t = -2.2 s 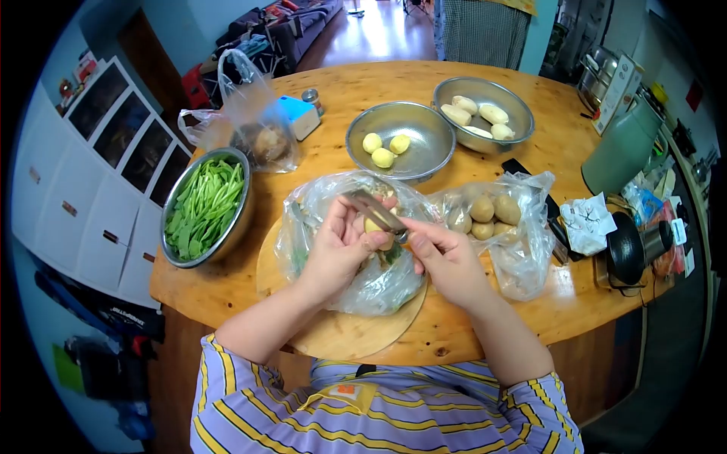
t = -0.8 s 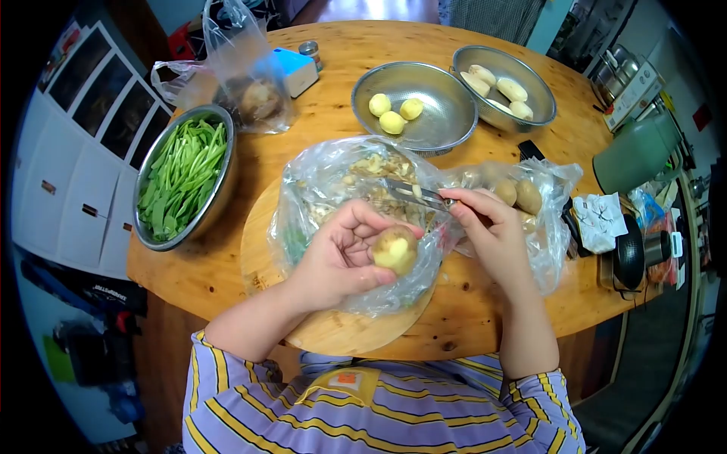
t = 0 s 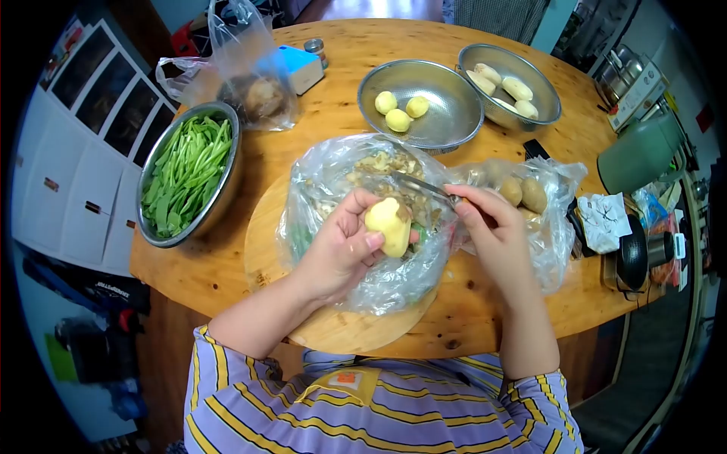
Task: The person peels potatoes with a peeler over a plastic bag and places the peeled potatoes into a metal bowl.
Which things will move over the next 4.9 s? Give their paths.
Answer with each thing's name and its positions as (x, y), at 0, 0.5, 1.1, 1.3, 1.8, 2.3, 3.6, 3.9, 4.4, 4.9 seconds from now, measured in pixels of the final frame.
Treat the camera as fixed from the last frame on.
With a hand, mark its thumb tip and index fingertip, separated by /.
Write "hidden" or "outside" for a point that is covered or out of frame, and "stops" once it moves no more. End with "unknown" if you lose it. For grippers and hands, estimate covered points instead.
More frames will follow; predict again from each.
small oval potato: (389, 226) (391, 247) (389, 244) (390, 228) (388, 242) (394, 242) (390, 224) (392, 237) (392, 237) (395, 220)
metal peeler with orange handle: (448, 199) (442, 199) (445, 199) (433, 219) (440, 204) (444, 203) (420, 229) (435, 214) (432, 221) (436, 212)
left hand: (380, 240)/(382, 206) (376, 252)/(386, 217) (371, 251)/(390, 214) (365, 220)/(377, 198) (373, 242)/(388, 216) (380, 248)/(386, 217) (355, 209)/(385, 186) (359, 219)/(395, 194) (356, 217)/(393, 196) (371, 220)/(385, 182)
right hand: (454, 211)/(448, 192) (451, 209)/(447, 192) (453, 212)/(448, 196) (441, 229)/(439, 206) (449, 215)/(443, 200) (454, 217)/(453, 195) (428, 240)/(429, 220) (438, 230)/(440, 205) (435, 235)/(436, 209) (443, 225)/(441, 200)

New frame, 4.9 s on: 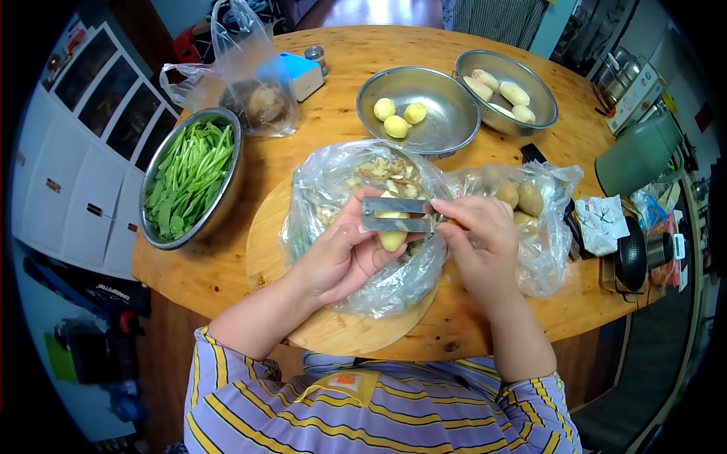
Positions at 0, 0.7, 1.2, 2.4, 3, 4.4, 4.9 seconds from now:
small oval potato: (392, 224) (393, 224) (388, 233) (397, 257) (394, 247) (389, 244) (389, 238)
metal peeler with orange handle: (432, 216) (434, 207) (416, 233) (438, 217) (440, 204) (431, 214) (414, 233)
left hand: (368, 223)/(383, 187) (379, 230)/(399, 184) (391, 256)/(380, 204) (400, 278)/(400, 222) (395, 274)/(386, 221) (389, 259)/(383, 216) (392, 257)/(379, 210)
right hand: (438, 228)/(437, 204) (440, 222)/(439, 200) (428, 241)/(426, 222) (444, 230)/(444, 208) (448, 217)/(447, 198) (440, 226)/(435, 207) (422, 246)/(422, 224)

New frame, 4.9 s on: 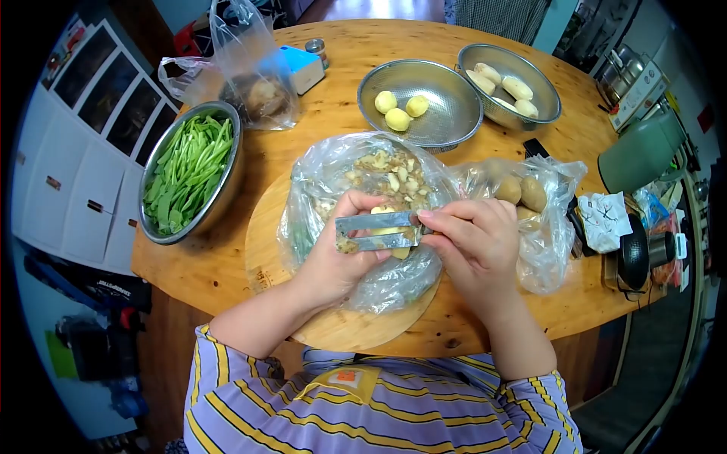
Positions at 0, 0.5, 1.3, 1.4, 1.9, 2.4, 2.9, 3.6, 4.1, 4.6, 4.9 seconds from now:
metal peeler with orange handle: (416, 227) (445, 194) (436, 202) (427, 215) (442, 196) (421, 223) (433, 213) (425, 231) (425, 231) (434, 219) (428, 224)
left hand: (393, 252)/(379, 203) (382, 245)/(382, 194) (384, 238)/(383, 192) (383, 238)/(383, 197) (385, 248)/(376, 217) (383, 231)/(380, 210) (371, 231)/(385, 206) (382, 243)/(377, 217) (375, 233)/(379, 216) (386, 244)/(373, 211) (388, 246)/(368, 213)
right hand: (423, 240)/(424, 218) (452, 207)/(448, 189) (442, 215)/(444, 194) (432, 228)/(433, 205) (447, 211)/(447, 191) (428, 235)/(428, 213) (441, 224)/(440, 199) (433, 244)/(433, 219) (432, 244)/(432, 222) (443, 228)/(444, 203) (439, 233)/(437, 211)

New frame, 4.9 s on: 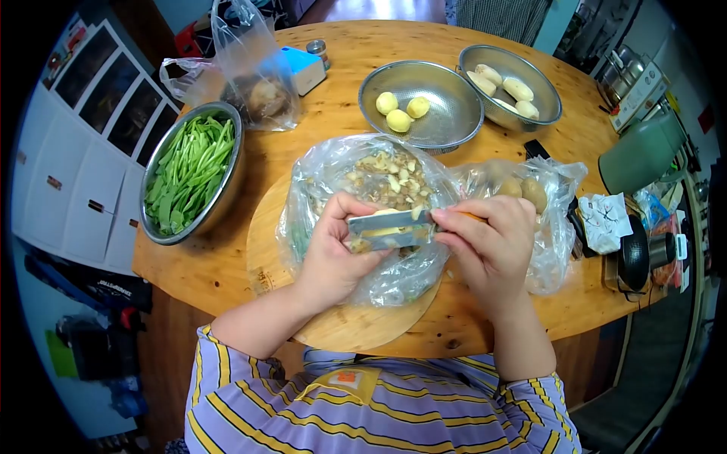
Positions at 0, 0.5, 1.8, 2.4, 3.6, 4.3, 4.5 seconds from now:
small oval potato: (384, 228) (389, 217) (428, 102) stops
round brown potato: (510, 188) (510, 188) (515, 194) (375, 154) (322, 180) (337, 191) (338, 189)
metal peeler with orange handle: (428, 225) (432, 209) (419, 209) (395, 207) (447, 175) (410, 196) (438, 174)
left hand: (389, 247)/(369, 214) (395, 249)/(368, 213) (440, 240)/(447, 217) (342, 151)/(365, 129) (362, 188)/(328, 159) (393, 206)/(348, 170) (380, 199)/(343, 164)
right hand: (439, 235)/(438, 212) (440, 222)/(447, 184) (512, 210)/(524, 187) (443, 191)/(455, 160) (482, 206)/(468, 183) (445, 224)/(436, 206) (464, 204)/(469, 183)

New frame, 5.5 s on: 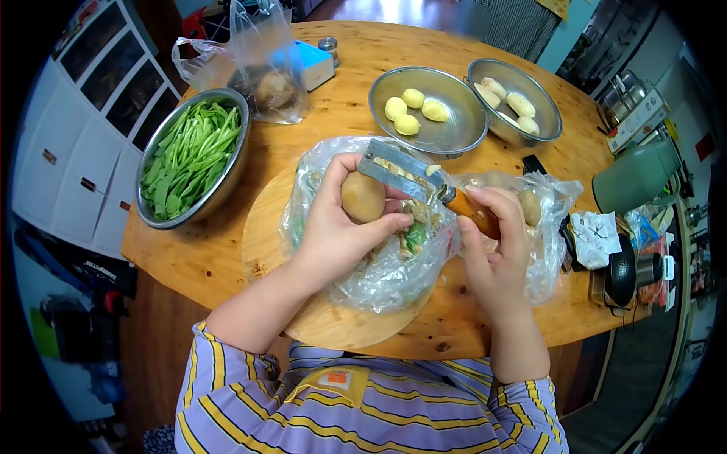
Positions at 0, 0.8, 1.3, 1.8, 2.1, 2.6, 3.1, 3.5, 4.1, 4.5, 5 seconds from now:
round brown potato: (362, 197) (366, 202) (357, 192) (351, 189) (343, 188) (374, 193) (405, 208) (409, 197) (409, 206) (404, 216) (402, 209)
metal peeler with orange handle: (440, 190) (440, 189) (427, 199) (439, 202) (438, 205) (472, 180) (450, 195) (432, 217) (435, 221) (454, 204) (444, 219)
left hand: (410, 215)/(379, 170) (404, 221)/(381, 181) (389, 208)/(361, 164) (390, 204)/(355, 164) (381, 195)/(347, 163) (399, 213)/(380, 168) (382, 200)/(398, 158) (385, 201)/(397, 167) (381, 214)/(396, 177) (384, 219)/(393, 179) (381, 217)/(389, 180)
right hand: (459, 223)/(473, 193) (460, 220)/(469, 193) (457, 216)/(437, 200) (457, 221)/(459, 197) (454, 229)/(461, 207) (483, 207)/(491, 177) (466, 216)/(456, 191) (444, 233)/(438, 208) (450, 235)/(446, 213) (466, 217)/(461, 196) (457, 232)/(453, 211)

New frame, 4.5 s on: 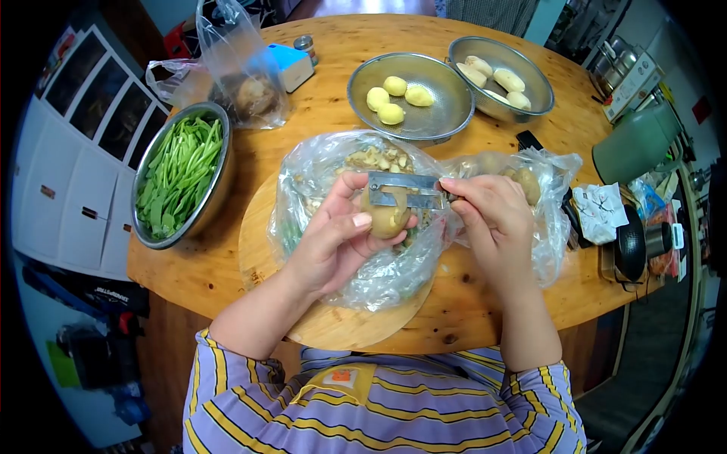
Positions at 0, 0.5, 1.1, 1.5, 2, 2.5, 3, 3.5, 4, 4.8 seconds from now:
round brown potato: (386, 211) (384, 204) (386, 201) (386, 201) (386, 202) (389, 214) (391, 224) (397, 218) (394, 225) (392, 221)
metal peeler with orange handle: (440, 192) (429, 210) (421, 214) (419, 217) (419, 217) (428, 213) (452, 182) (425, 214) (456, 184) (449, 183)
left hand: (364, 217)/(373, 173) (360, 215)/(369, 174) (370, 216)/(370, 176) (369, 219)/(369, 177) (372, 225)/(369, 178) (374, 234)/(373, 182) (374, 239)/(378, 188) (389, 241)/(380, 190) (382, 252)/(379, 196) (379, 238)/(378, 186)
right hand: (454, 204)/(446, 183) (445, 222)/(437, 200) (440, 228)/(433, 203) (438, 229)/(432, 207) (438, 231)/(431, 208) (443, 226)/(439, 202) (466, 199)/(461, 178) (443, 226)/(437, 202) (460, 198)/(453, 178) (460, 201)/(458, 179)

